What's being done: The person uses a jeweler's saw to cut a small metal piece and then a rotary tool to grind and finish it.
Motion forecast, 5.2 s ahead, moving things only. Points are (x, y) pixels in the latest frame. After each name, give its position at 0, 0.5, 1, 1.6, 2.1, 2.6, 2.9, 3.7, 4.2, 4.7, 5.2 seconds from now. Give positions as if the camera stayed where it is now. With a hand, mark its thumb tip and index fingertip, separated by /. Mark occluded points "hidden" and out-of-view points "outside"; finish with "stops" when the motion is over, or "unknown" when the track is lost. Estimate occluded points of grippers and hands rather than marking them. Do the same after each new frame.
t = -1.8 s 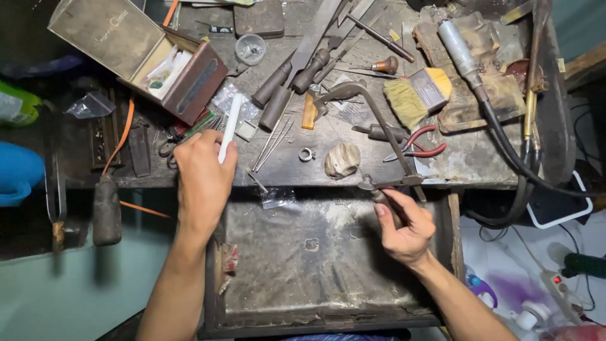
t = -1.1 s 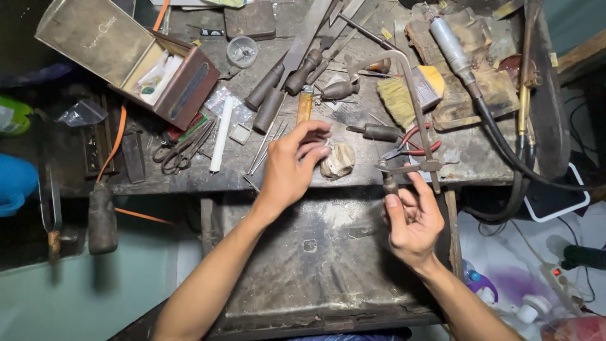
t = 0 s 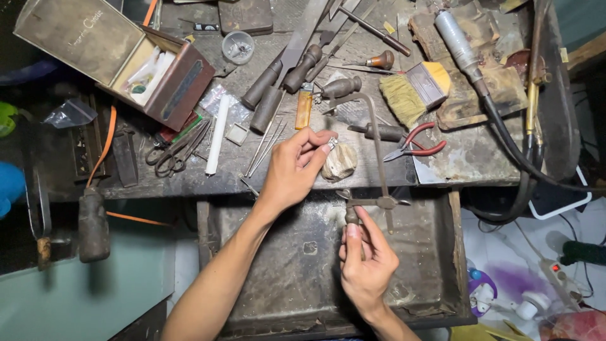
jeweler's saw: (379, 156) (377, 157) (379, 157) (382, 164) (383, 170) (379, 150) (377, 149) (381, 171) (378, 154) (380, 160) (379, 170)
right hand: (350, 230)/(359, 209) (350, 229)/(360, 209) (352, 229)/(362, 208) (352, 238)/(360, 215) (352, 247)/(361, 224) (352, 226)/(361, 204) (350, 225)/(359, 201) (349, 249)/(358, 223) (344, 223)/(353, 197) (345, 233)/(355, 207) (340, 247)/(352, 220)

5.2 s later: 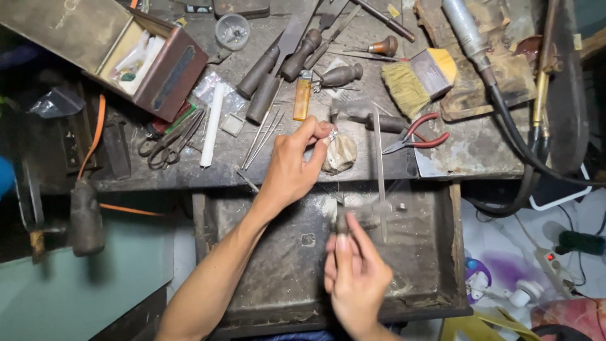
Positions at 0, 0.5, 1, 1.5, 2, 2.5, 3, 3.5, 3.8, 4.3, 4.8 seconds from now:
jeweler's saw: (380, 163) (379, 136) (382, 163) (379, 148) (378, 139) (381, 162) (377, 132) (382, 162) (383, 163) (380, 147) (380, 135)
right hand: (339, 242)/(352, 213) (342, 209)/(352, 182) (344, 241)/(357, 213) (340, 222)/(350, 193) (343, 220)/(352, 194) (343, 243)/(355, 213) (341, 209)/(352, 182) (349, 238)/(360, 210) (349, 243)/(359, 213) (348, 223)/(356, 195) (347, 212)/(355, 183)

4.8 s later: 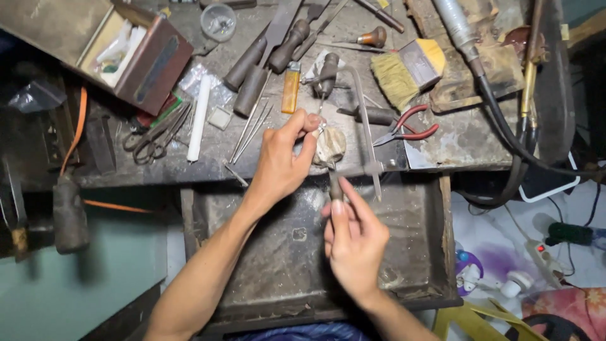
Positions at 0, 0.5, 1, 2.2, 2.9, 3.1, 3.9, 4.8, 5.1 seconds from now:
jeweler's saw: (366, 128) (369, 152) (366, 126) (365, 127) (369, 152) (365, 131) (368, 140) (369, 135) (400, 106)
left hand: (312, 133)/(312, 135) (312, 132)/(313, 137) (312, 132)/(312, 136) (311, 132)/(311, 134) (311, 132)/(311, 136) (311, 133)/(312, 136) (310, 132)/(312, 136) (312, 132)/(311, 135) (304, 127)/(323, 111)
right hand: (334, 206)/(342, 177) (337, 235)/(347, 205) (332, 206)/(342, 177) (335, 207)/(342, 178) (337, 234)/(345, 204) (335, 211)/(342, 182) (339, 219)/(345, 192) (338, 219)/(349, 192) (367, 189)/(381, 161)

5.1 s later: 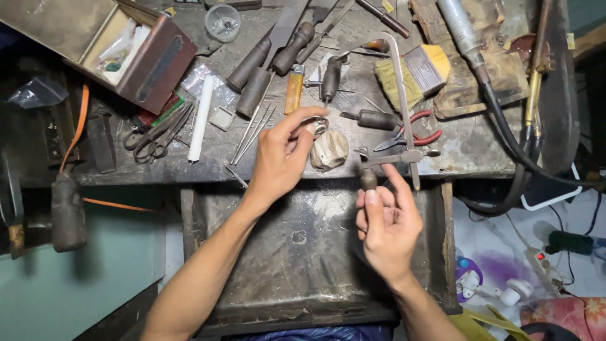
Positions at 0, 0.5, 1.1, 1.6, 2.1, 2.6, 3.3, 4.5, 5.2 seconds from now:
jeweler's saw: (405, 112) (386, 115) (395, 113) (365, 136) (332, 138) (331, 138) (323, 142) (325, 140) (350, 140)
small silver ring: (319, 126) (319, 126) (319, 125) (322, 122) (326, 126) (331, 125) (331, 126) (331, 125) (326, 123)
left hand: (308, 130)/(327, 115) (306, 130)/(325, 117) (323, 136)/(319, 102) (329, 131)/(327, 117) (327, 134)/(316, 132) (325, 134)/(320, 135) (325, 135)/(328, 132) (322, 136)/(316, 142) (328, 130)/(329, 114)
right hand: (370, 195)/(385, 167) (365, 197)/(370, 170) (364, 198)/(375, 169) (360, 211)/(369, 186) (357, 203)/(359, 182) (357, 201)/(357, 180) (355, 202)/(356, 180) (356, 205)/(357, 183) (362, 210)/(371, 190)

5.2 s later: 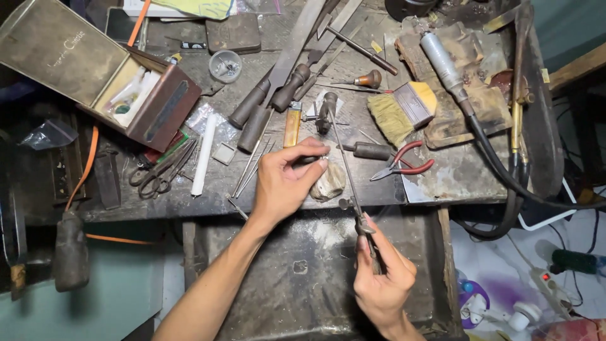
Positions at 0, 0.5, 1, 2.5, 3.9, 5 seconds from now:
jeweler's saw: (347, 172) (336, 175) (334, 175) (366, 164) (332, 167) (348, 162)
small silver ring: (324, 157) (323, 158) (328, 159) (326, 158) (313, 176) (316, 178)
left hand: (325, 164)/(326, 149) (328, 167)/(319, 156) (326, 169)/(320, 168) (327, 168)/(325, 166) (313, 183)/(310, 175) (312, 182)/(312, 171)
right hand: (362, 240)/(370, 221) (352, 235)/(359, 214) (351, 235)/(358, 213) (363, 243)/(367, 220) (339, 239)/(336, 223) (334, 238)/(338, 215)

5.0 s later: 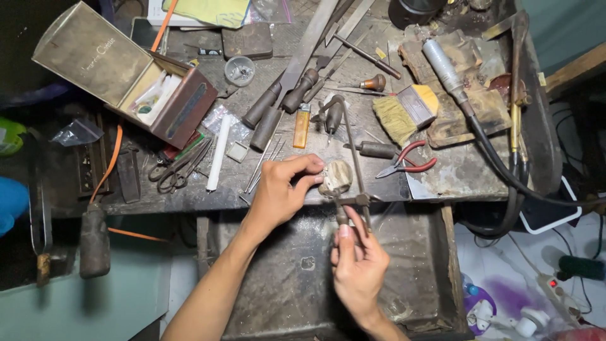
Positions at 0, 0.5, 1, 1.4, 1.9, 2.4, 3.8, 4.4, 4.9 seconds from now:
jeweler's saw: (355, 159) (362, 156) (361, 156) (337, 165) (363, 156) (369, 156) (336, 173) (330, 172) (328, 170)
small silver ring: (325, 173) (333, 158) (333, 160) (335, 160) (333, 161) (333, 157) (339, 156) stops
left hand: (321, 177)/(321, 167) (329, 164)/(333, 159) (330, 167)/(332, 164) (328, 167)/(330, 166) (328, 167)/(328, 164) (328, 164)/(328, 163) (329, 164)/(322, 166) (332, 163)/(334, 153) (330, 164)/(332, 155)
right hand: (341, 231)/(346, 209) (349, 224)/(353, 205) (346, 223)/(349, 204) (345, 225)/(354, 206) (345, 224)/(350, 205) (348, 225)/(354, 207) (359, 223)/(358, 202) stops

